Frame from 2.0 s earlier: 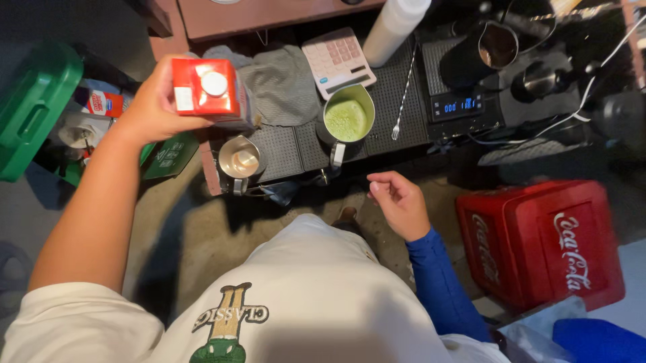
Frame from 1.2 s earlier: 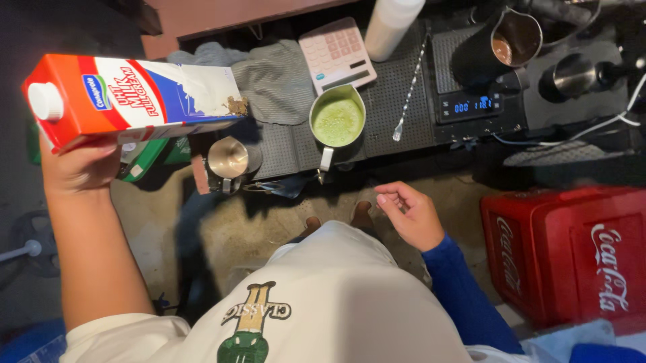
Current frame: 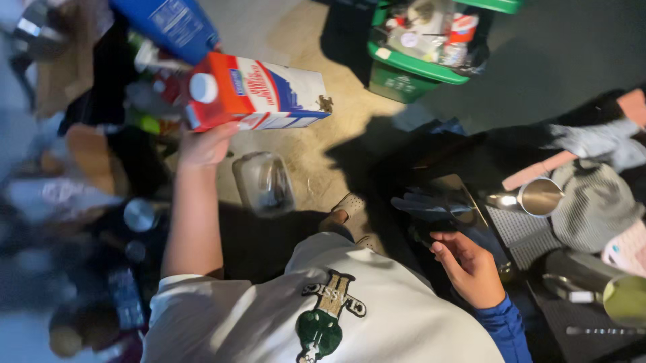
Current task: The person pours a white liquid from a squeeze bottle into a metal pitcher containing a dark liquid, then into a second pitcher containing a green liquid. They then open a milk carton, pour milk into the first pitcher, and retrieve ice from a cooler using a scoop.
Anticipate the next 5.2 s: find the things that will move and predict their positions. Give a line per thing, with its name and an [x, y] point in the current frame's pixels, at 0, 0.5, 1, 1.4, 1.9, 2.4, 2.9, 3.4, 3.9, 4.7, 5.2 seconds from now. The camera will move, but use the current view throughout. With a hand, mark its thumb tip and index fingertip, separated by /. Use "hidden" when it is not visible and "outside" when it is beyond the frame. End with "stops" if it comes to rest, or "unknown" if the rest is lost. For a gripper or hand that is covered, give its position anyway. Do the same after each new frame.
red, white and blue milk carton: [257, 95] [268, 189] [267, 214] [269, 214] [268, 207] [303, 192] [361, 202] [365, 212] [326, 194] [291, 153] [257, 116]
left hand: [237, 130]/[202, 75] [270, 201]/[244, 186] [270, 225]/[245, 215] [272, 225]/[247, 215] [271, 216]/[250, 205] [296, 203]/[284, 182] [355, 216]/[346, 184] [371, 227]/[348, 201] [338, 213]/[309, 186] [281, 162]/[287, 167] [249, 108]/[260, 119]
right hand: [437, 248]/[434, 237] [405, 276]/[403, 263] [397, 291]/[396, 277] [397, 293]/[395, 278] [395, 295]/[395, 280] [406, 305]/[406, 294] [421, 331]/[422, 320] [387, 235]/[354, 241] [349, 186]/[314, 202] [296, 161]/[293, 170] [248, 109]/[249, 121]

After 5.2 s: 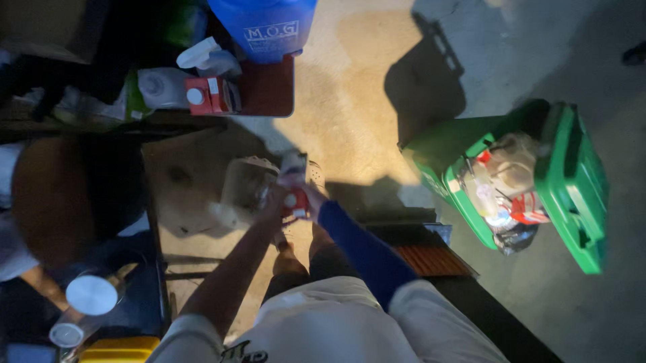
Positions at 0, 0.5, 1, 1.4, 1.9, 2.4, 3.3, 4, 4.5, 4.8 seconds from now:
red, white and blue milk carton: [293, 186] [273, 148] [269, 147] [270, 151] [275, 179] [279, 185] [253, 150] [276, 256] [311, 318] [334, 340]
left hand: [290, 177]/[291, 180] [270, 141]/[273, 145] [262, 137]/[268, 145] [261, 145]/[270, 150] [267, 185]/[265, 184] [275, 199]/[271, 188] [241, 142]/[249, 147] [266, 266]/[263, 258] outside/[294, 331] outside/[319, 341]
right hand: [288, 177]/[280, 184] [268, 124]/[257, 136] [268, 131]/[258, 143] [269, 137]/[256, 147] [279, 174]/[268, 183] [282, 190]/[278, 192] [249, 127]/[243, 140] [281, 256]/[271, 257] [318, 317]/[301, 304] [340, 339]/[314, 331]

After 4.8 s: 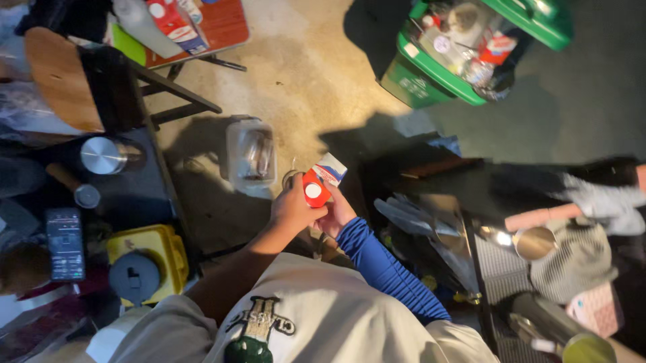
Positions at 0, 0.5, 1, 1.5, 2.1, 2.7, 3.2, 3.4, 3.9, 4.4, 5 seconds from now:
red, white and blue milk carton: [322, 182] [345, 209] [355, 204] [352, 203] [347, 184] [307, 168] [279, 148] [270, 131] [230, 97] [188, 25] outside
blue-grey cloth: [603, 198] [603, 198] [603, 198] [603, 198] [573, 186] [375, 154] [313, 153] [313, 147] [294, 124] [334, 24] [283, 33]
left hand: [324, 208]/[303, 176] [342, 226]/[332, 200] [347, 224]/[337, 193] [347, 223]/[335, 195] [345, 202]/[330, 176] [301, 198]/[279, 164] [275, 181]/[253, 138] [264, 168]/[242, 122] [215, 135]/[189, 78] [126, 50]/outside [203, 30]/outside
right hand: [329, 182]/[308, 191] [375, 245]/[360, 247] [404, 233]/[415, 228] [389, 243]/[377, 250] [612, 204]/[632, 188] [376, 155]/[391, 154] [322, 119]/[340, 106] [317, 115]/[320, 126] [305, 80]/[297, 100] outside [275, 17]/[272, 12]

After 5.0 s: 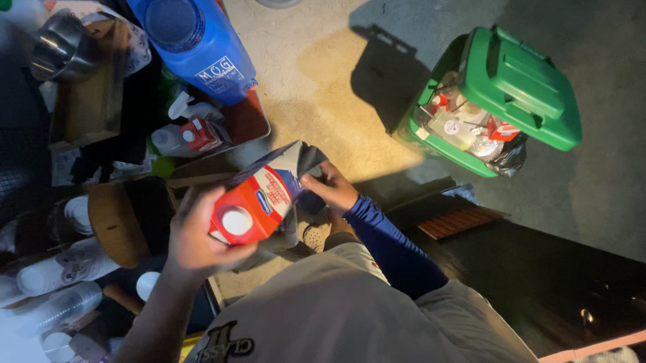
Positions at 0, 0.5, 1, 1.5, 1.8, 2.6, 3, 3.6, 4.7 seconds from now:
red, white and blue milk carton: [258, 197] [263, 213] [262, 229] [267, 243] [274, 250] [298, 243] [299, 248] [300, 245] [293, 246]
blue-grey cloth: [311, 179] [327, 181] [336, 198] [338, 200] [338, 197] [333, 196] [367, 199] [338, 216] [342, 224]
left hand: [255, 240]/[222, 191] [246, 258]/[213, 215] [246, 269]/[209, 231] [251, 284]/[220, 249] [259, 287]/[226, 253] [278, 282]/[254, 246] [296, 275]/[275, 242] [289, 281]/[267, 248] [278, 290]/[250, 253]
right hand: [305, 177]/[301, 166] [323, 176]/[318, 178] [333, 201]/[331, 192] [336, 207]/[332, 200] [339, 191]/[333, 191] [344, 217]/[352, 192] [344, 231]/[335, 220] [346, 203]/[350, 189] [355, 218]/[346, 203]

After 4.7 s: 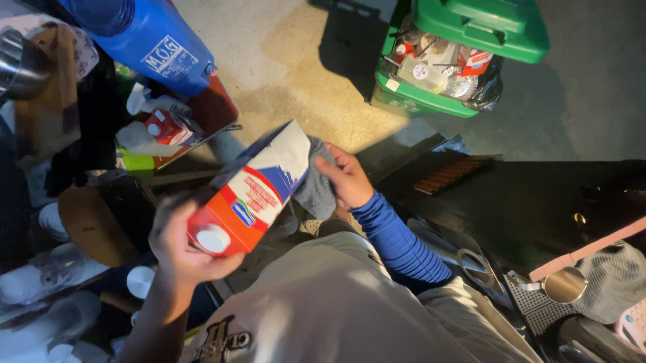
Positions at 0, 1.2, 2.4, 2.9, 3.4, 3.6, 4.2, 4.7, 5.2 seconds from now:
red, white and blue milk carton: [249, 192] [356, 260] hidden outside outside outside outside stops
blue-grey cloth: [318, 182] [373, 259] outside [529, 307] [560, 353] outside [538, 362] outside [452, 307]
grey waffle-weave towel: [612, 282] [612, 282] [612, 282] [619, 279] [604, 283] [595, 281] stops
left hand: [244, 240]/[199, 200] [343, 296]/[347, 255] unknown
right hand: [319, 162]/[308, 151] [386, 233]/[379, 230] [501, 330]/[501, 328] [579, 255]/[636, 248] [562, 279]/[603, 279] [544, 312]/[565, 310] outside outside outside

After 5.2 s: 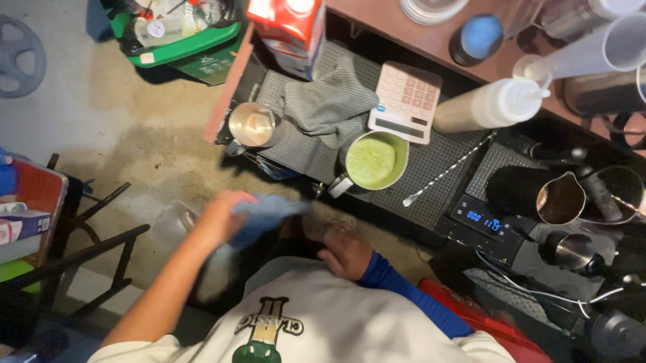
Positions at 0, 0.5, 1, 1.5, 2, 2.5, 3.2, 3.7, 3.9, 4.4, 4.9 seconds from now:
blue-grey cloth: [262, 215] [176, 0] [161, 119] [172, 280] outside outside outside hidden hidden hidden hidden
black metal pitcher of dark liquid: [537, 196] [537, 196] [537, 196] [537, 196] [537, 196] [537, 196] [537, 196] [537, 196] [537, 196] [513, 217] [529, 218]
left hand: [244, 215]/[252, 197] [170, 35]/[147, 9] [173, 146]/[161, 127] [190, 285]/[173, 284] outside [229, 355]/outside outside [342, 266]/[340, 261] [401, 262]/[394, 248] [440, 239]/[438, 225] [441, 235]/[438, 224]
right hand: [319, 254]/[316, 240] [320, 229]/[330, 223] [304, 223]/[312, 214] [261, 260]/[261, 252] [317, 285]/[315, 273] [338, 284]/[335, 269] [358, 287]/[355, 273] [435, 267]/[417, 266] [530, 247]/[534, 235] [516, 250]/[505, 264] [521, 248]/[510, 263]

